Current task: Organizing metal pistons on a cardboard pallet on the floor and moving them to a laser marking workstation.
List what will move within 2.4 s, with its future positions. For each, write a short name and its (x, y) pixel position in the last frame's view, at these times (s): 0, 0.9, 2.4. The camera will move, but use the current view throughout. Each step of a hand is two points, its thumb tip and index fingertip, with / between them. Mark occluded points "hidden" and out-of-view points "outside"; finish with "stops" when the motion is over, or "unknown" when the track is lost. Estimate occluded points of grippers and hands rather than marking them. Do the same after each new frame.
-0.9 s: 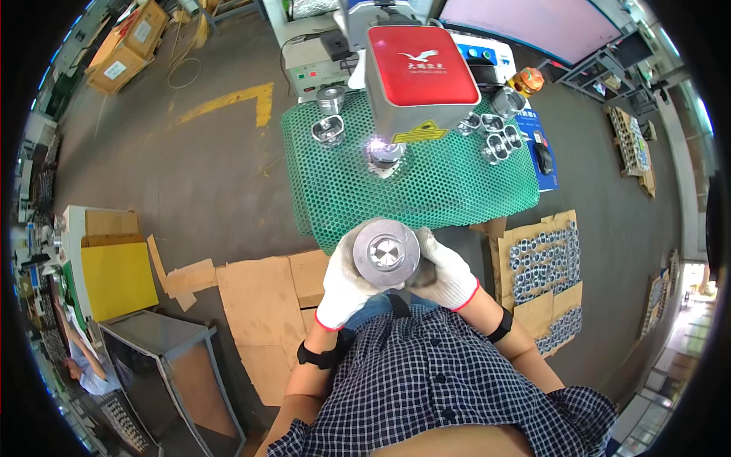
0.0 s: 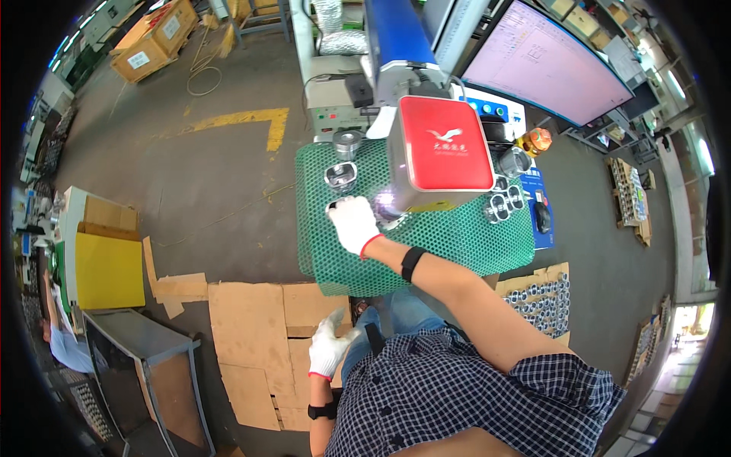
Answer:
left hand: (357, 332)/(338, 312) (368, 326)/(352, 306) (393, 193)/(382, 185)
right hand: (338, 219)/(339, 218) (451, 201)/(450, 189) (460, 242)/(445, 244)

